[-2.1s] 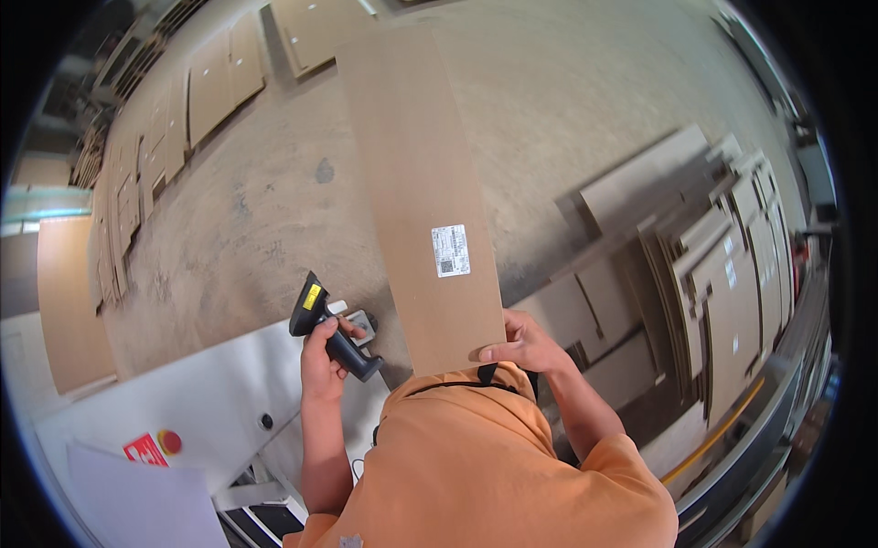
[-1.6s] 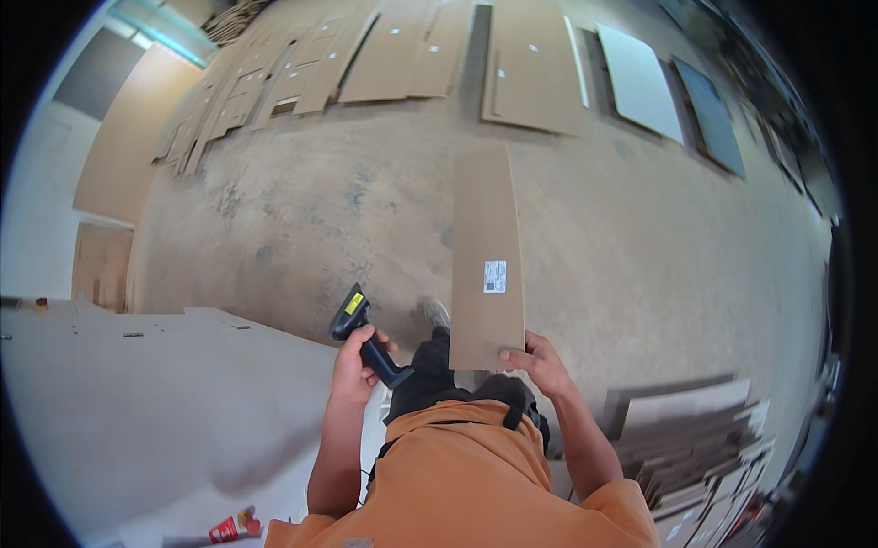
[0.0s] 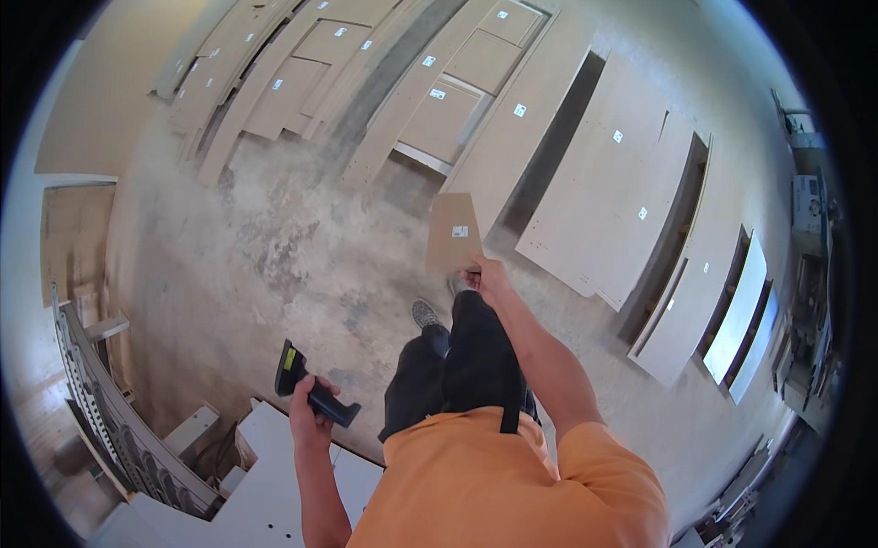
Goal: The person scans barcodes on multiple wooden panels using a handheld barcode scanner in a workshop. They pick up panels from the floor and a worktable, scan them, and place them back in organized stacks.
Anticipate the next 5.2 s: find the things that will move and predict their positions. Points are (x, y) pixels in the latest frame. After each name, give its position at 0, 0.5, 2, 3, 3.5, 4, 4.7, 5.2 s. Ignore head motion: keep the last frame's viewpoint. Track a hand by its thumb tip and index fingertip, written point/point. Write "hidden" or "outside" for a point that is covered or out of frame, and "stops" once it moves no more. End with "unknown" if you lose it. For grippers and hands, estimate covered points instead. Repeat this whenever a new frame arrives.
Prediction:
black handheld barcode scanner: (305, 382) (325, 364) outside outside outside outside outside outside
short wide wooden panel with label: (454, 233) (433, 130) hidden hidden hidden hidden hidden hidden
left hand: (312, 384)/(326, 390) (330, 360)/(339, 367) outside outside outside outside outside outside
right hand: (476, 256)/(466, 264) (438, 169)/(432, 173) (443, 524)/(441, 519) outside outside outside outside outside

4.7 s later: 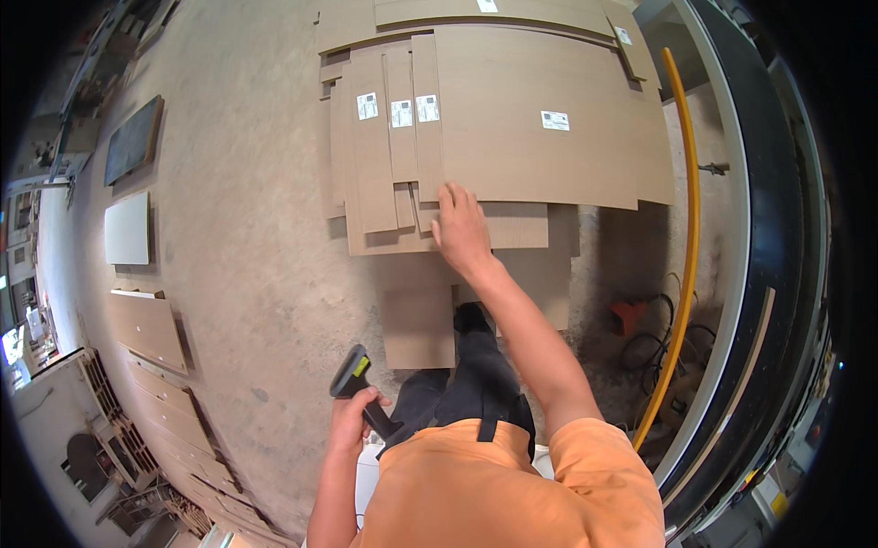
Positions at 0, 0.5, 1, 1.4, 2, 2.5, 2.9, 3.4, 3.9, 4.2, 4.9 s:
black handheld barcode scanner: (361, 388) (351, 180) (363, 162) (362, 157) (365, 165) (362, 164) (358, 166) (377, 262) (384, 295) (379, 292) (367, 265)
bunch of short labelled wooden strips: (398, 134) (398, 134) (399, 132) (400, 135) (402, 133) (401, 132) (401, 132) (415, 218) (419, 243) (422, 230) (423, 233)
left hand: (368, 387)/(374, 392) (365, 186)/(360, 193) (376, 164)/(372, 169) (377, 157)/(370, 167) (379, 168)/(369, 177) (375, 168)/(365, 179) (371, 168)/(367, 179) (390, 265)/(390, 259) (396, 300)/(401, 294) (393, 307)/(396, 296) (368, 278)/(382, 273)
right hand: (438, 224)/(442, 189) (431, 199)/(432, 164) (414, 193)/(423, 153) (421, 253)/(451, 219) (411, 197)/(437, 185) (431, 171)/(447, 170) (429, 165)/(439, 168) (444, 251)/(452, 259) (441, 289)/(445, 271) (440, 295)/(448, 267) (423, 296)/(438, 270)

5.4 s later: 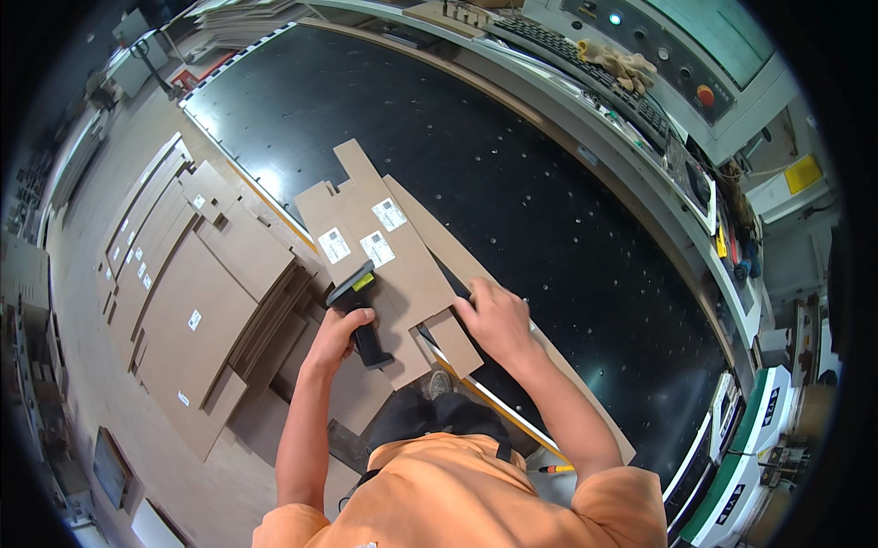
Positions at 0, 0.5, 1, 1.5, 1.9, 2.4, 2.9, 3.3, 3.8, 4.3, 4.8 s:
black handheld barcode scanner: (357, 304) (367, 291) (370, 302) (477, 230) (485, 246) (464, 278) (470, 250) (453, 248) (427, 224) (434, 221) (435, 218)
bunch of short labelled wooden strips: (384, 266) (389, 253) (398, 245) (412, 244) (410, 249) (420, 260) (415, 226) stops
medium-length narrow wooden strip: (497, 296) (568, 300) (588, 305) (588, 305) (588, 305) (588, 305) (588, 305) (600, 307) (673, 294) (708, 301) (712, 306)
long narrow wooden strip with drilled holes: (604, 171) (604, 171) (602, 162) (619, 195) (612, 218) (641, 281) (527, 291) (509, 292) (465, 292) (461, 283) (459, 290)
left hand: (371, 312)/(371, 310) (377, 296)/(375, 308) (389, 310)/(381, 307) (495, 233)/(470, 241) (498, 248)/(475, 261) (479, 276)/(467, 288) (479, 243)/(481, 258) (458, 246)/(457, 255) (428, 217)/(429, 228) (436, 212)/(437, 229) (437, 212)/(437, 228)
right hand: (458, 310)/(477, 289) (556, 309)/(569, 288) (623, 225)/(642, 212) (633, 283)/(653, 262) (621, 309)/(639, 302) (612, 415)/(631, 391) (587, 434)/(602, 409) (570, 330)/(591, 309) (642, 304)/(659, 298) (669, 285)/(679, 296) (670, 309)/(675, 308)

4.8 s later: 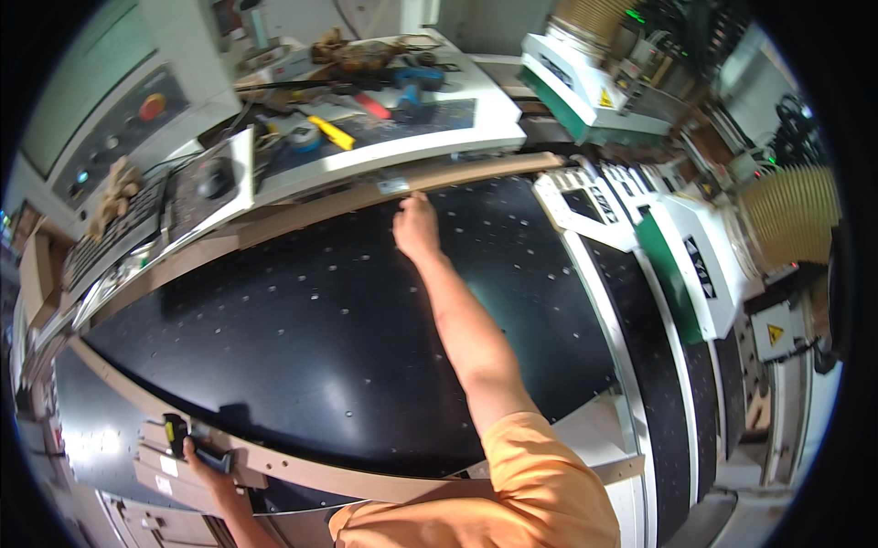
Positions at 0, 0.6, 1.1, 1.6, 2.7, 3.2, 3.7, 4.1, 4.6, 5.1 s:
black handheld barcode scanner: (189, 441) (195, 437) (190, 490) hidden hidden hidden hidden hidden hidden hidden
medium-length narrow wooden strip: (398, 185) (375, 222) (375, 222) hidden hidden hidden hidden hidden hidden hidden
long narrow wooden strip with drilled holes: (244, 453) (243, 440) (229, 468) outside hidden outside outside hidden hidden hidden
left hand: (185, 440)/(198, 441) (189, 434)/(200, 430) (185, 492)/(204, 487) unknown
right hand: (402, 213)/(406, 204) (391, 253)/(396, 234) (514, 515)/(507, 502) outside outside outside unknown

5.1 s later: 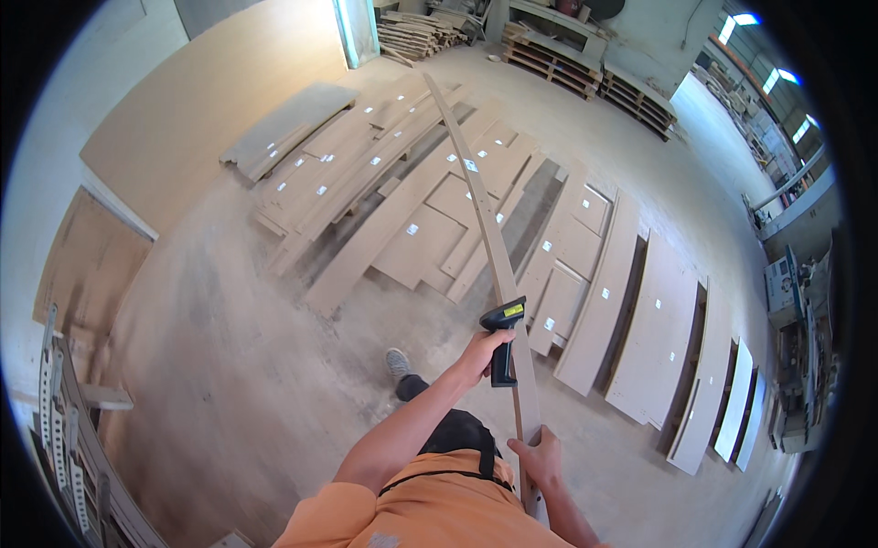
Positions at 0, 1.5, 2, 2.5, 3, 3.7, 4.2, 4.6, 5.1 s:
black handheld barcode scanner: (502, 334) (162, 266) (158, 266) (173, 267) hidden hidden (258, 302) (375, 497) outside
long narrow wooden strip with drilled holes: (477, 189) (339, 168) (343, 180) (346, 182) (352, 180) (362, 168) (362, 168) (362, 168) hidden
left hand: (511, 331)/(512, 347) (152, 269)/(150, 278) (151, 269)/(152, 275) (164, 267)/(167, 277) (170, 263)/(173, 271) (174, 274)/(181, 279) (242, 307)/(254, 309) (350, 493)/(363, 489) outside
right hand: (513, 442)/(532, 439) (267, 266)/(277, 271) (280, 262)/(287, 262) (276, 265)/(298, 264) (285, 264)/(305, 258) (281, 281)/(300, 278) (310, 395)/(322, 403) (371, 487)/(368, 486) (350, 527)/(347, 522)

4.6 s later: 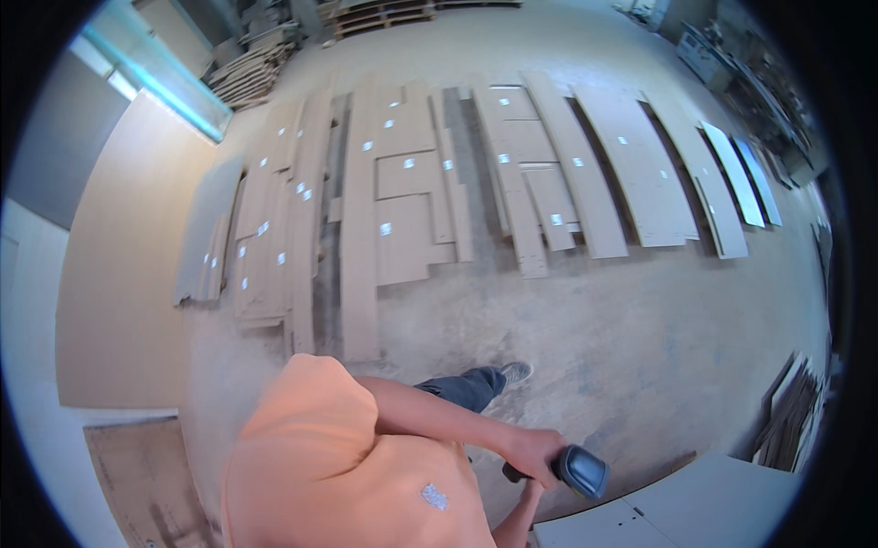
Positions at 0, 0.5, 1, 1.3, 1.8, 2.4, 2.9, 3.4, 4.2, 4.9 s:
black handheld barcode scanner: (569, 470) (713, 451) (777, 409) (798, 404) (809, 405) hidden hidden hidden hidden (798, 449)
left hand: (550, 485)/(555, 473) (708, 459)/(707, 456) (777, 418)/(773, 417) (799, 412)/(794, 412) (810, 410)/(807, 411) unknown
right hand: (527, 462)/(523, 462) (535, 505)/(529, 503) (708, 448)/(703, 452) (720, 448)/(714, 452) (715, 447)/(710, 448) (779, 439)/(776, 442) (739, 476)/(740, 474) (736, 532)/(733, 533) (760, 517)/(756, 520) unknown

